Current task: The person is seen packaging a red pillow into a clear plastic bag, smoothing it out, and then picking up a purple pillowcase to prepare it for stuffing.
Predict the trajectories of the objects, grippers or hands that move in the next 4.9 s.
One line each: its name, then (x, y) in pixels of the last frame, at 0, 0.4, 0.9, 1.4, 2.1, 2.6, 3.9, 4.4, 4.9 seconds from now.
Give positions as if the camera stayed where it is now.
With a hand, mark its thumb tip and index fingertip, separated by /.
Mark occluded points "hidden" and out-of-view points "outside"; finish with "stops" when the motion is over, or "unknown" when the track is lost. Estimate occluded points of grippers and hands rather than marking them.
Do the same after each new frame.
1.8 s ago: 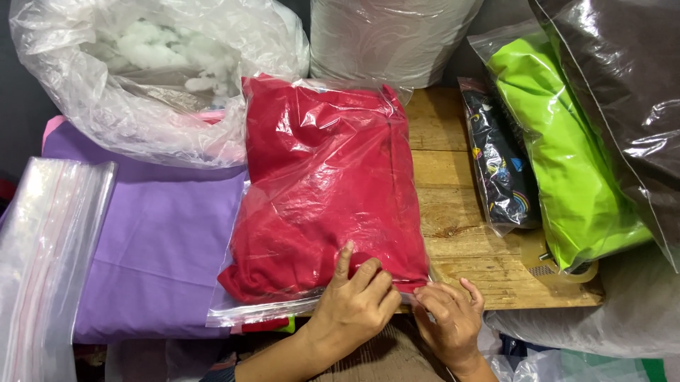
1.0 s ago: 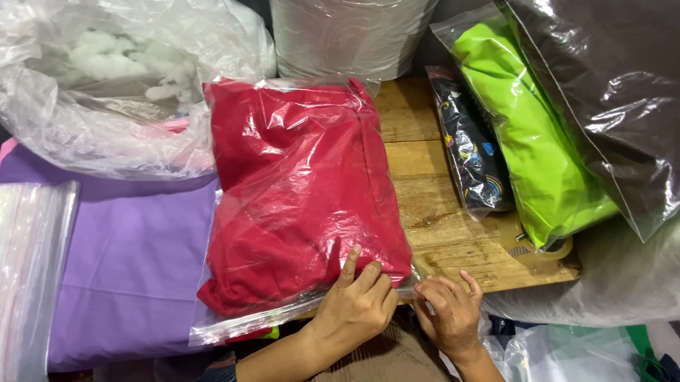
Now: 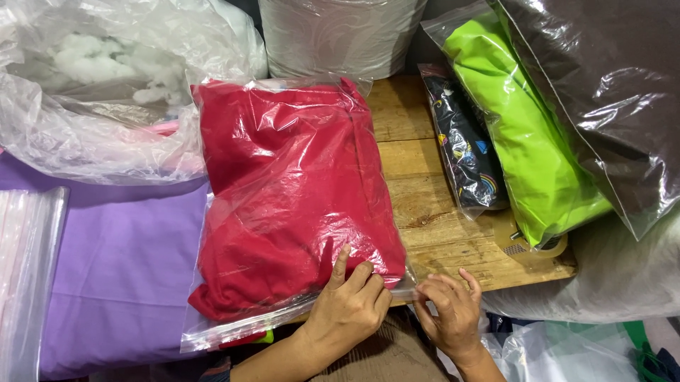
left hand: (380, 283)/(373, 302) (385, 284)/(373, 302) (382, 285)/(373, 302) (379, 284)/(372, 303) (375, 282)/(370, 301) (368, 285)/(363, 304) (357, 284)/(354, 300) stops
right hand: (414, 291)/(421, 291) (410, 294)/(417, 290) (405, 295)/(411, 292) (401, 297)/(405, 297) (393, 296)/(398, 298) (384, 297)/(389, 299) (370, 296)/(377, 298) (376, 291)/(383, 292) (369, 294)/(377, 294)

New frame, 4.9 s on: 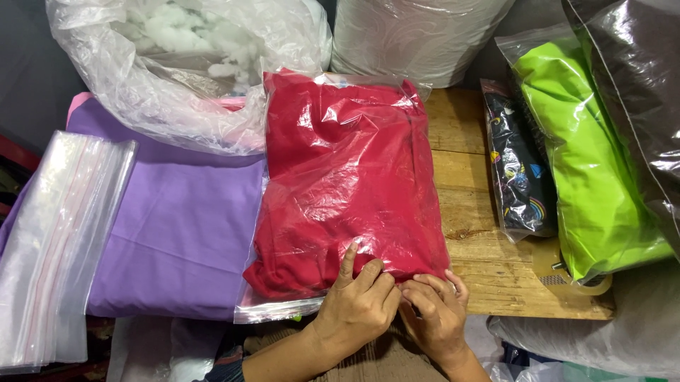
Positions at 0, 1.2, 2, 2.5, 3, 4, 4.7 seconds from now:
red pillow in clear zip bag: (348, 191) (355, 195) (358, 194) (366, 189) (367, 191) (375, 192) (379, 197)
left hand: (391, 280)/(385, 296) (377, 282)/(372, 300) (374, 282)/(370, 297) (365, 285)/(363, 301) (366, 289)/(361, 305) (353, 294)/(353, 310) (365, 308)/(359, 317)
right hand: (399, 294)/(408, 295) (397, 294)/(407, 298) (392, 294)/(399, 296) (401, 284)/(414, 281) (391, 290)/(401, 291) (399, 299)/(413, 301) (398, 303)/(412, 306)

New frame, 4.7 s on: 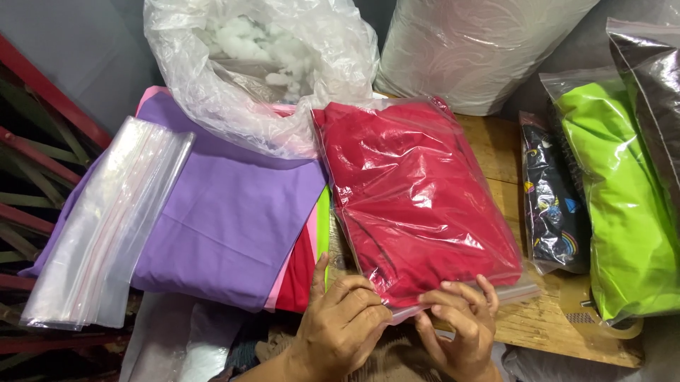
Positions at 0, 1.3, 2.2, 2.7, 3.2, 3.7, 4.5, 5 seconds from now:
red pillow in clear zip bag: (415, 207) (421, 217) (401, 218) (399, 215) (403, 213) (496, 141) (407, 203) (410, 202)
left hand: (393, 309)/(386, 317) (373, 307)/(387, 298) (406, 186)/(395, 150) (404, 182)/(392, 148) (401, 164)/(394, 127) (323, 138)/(329, 100) (408, 180)/(402, 144) (409, 188)/(397, 152)
right hand: (421, 312)/(437, 316) (411, 349)/(422, 352) (409, 201)/(421, 168) (430, 215)/(433, 173) (435, 311)/(411, 266) outside/(669, 152) (430, 195)/(436, 166) (423, 194)/(431, 168)

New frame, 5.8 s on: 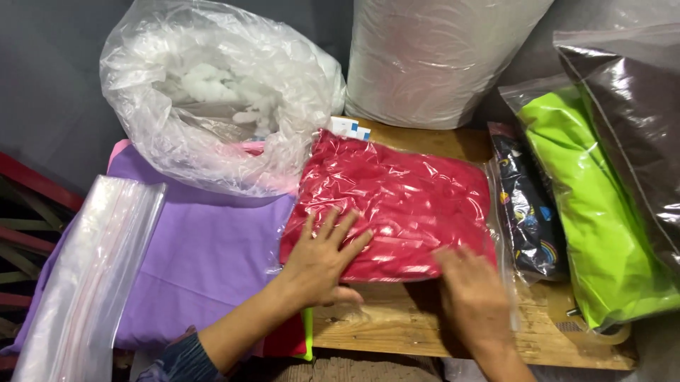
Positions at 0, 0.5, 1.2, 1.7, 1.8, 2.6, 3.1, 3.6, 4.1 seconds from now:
red pillow in clear zip bag: (393, 212) (424, 189) (379, 232) (377, 234) (377, 232) (389, 218) (500, 131) (410, 232) (400, 227)
left hand: (348, 282)/(370, 228) (283, 121)/(253, 106) (379, 181)/(368, 150) (374, 188)/(363, 157) (375, 188)/(363, 155) (415, 276)/(444, 259) (269, 17)/outside (340, 159)/(319, 125) (393, 211)/(379, 172)
right hand: (449, 273)/(437, 250) (628, 233)/(612, 214) (402, 219)/(403, 187) (391, 218)/(397, 187) (393, 218)/(398, 187) (541, 247)/(530, 223) (565, 238)/(624, 193) (474, 253)/(499, 221) (411, 247)/(429, 205)

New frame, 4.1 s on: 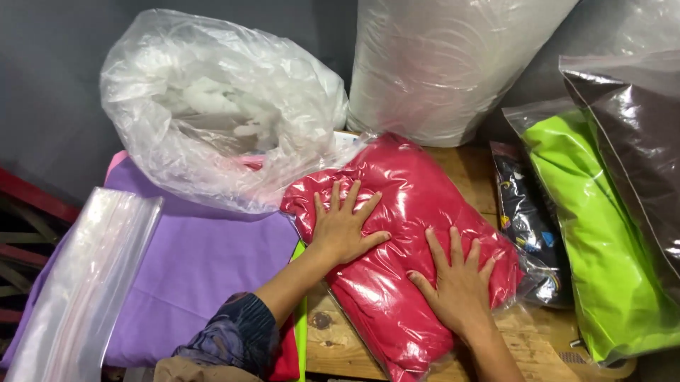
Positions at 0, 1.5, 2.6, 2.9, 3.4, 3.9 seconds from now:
red pillow in clear zip bag: (398, 249) (399, 260) (487, 279) (367, 303) (347, 295) (364, 279)
left hand: (391, 234)/(379, 192) (326, 222)/(326, 229) (380, 237)/(380, 191) (339, 232)/(341, 210) unknown
right hand: (410, 270)/(429, 228) (472, 315)/(508, 278) outside/(499, 336) (500, 298)/(530, 266) (416, 245)/(427, 215) (496, 276)/(499, 258)

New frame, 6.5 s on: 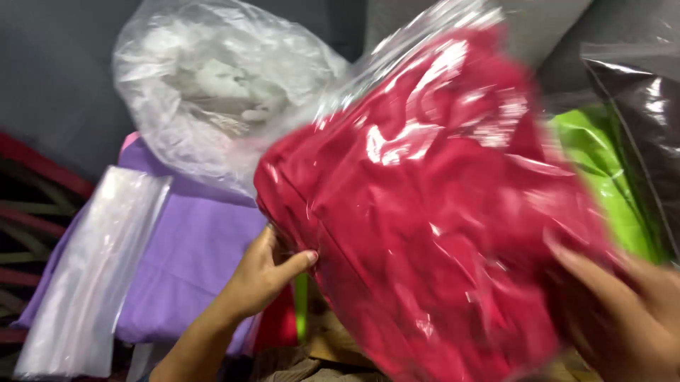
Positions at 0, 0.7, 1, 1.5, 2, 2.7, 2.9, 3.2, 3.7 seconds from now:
red pillow in clear zip bag: (441, 207) (368, 248) (366, 243) (383, 227) (392, 223) (378, 255) (373, 253) (372, 251) (372, 238)
left hand: (316, 258)/(308, 234) (369, 221)/(377, 188) (369, 221)/(374, 191) (310, 269)/(329, 229) (299, 47)/(302, 60) (379, 234)/(377, 195) (379, 249)/(381, 204) (345, 328)/(382, 280) (316, 234)/(298, 185)
right hand: (522, 252)/(534, 223) (375, 269)/(389, 224) (371, 288)/(381, 236) (454, 280)/(443, 252) (541, 178)/(532, 167) (394, 244)/(406, 209) (409, 230)/(416, 198) (424, 192)/(428, 188) (478, 215)/(476, 217)

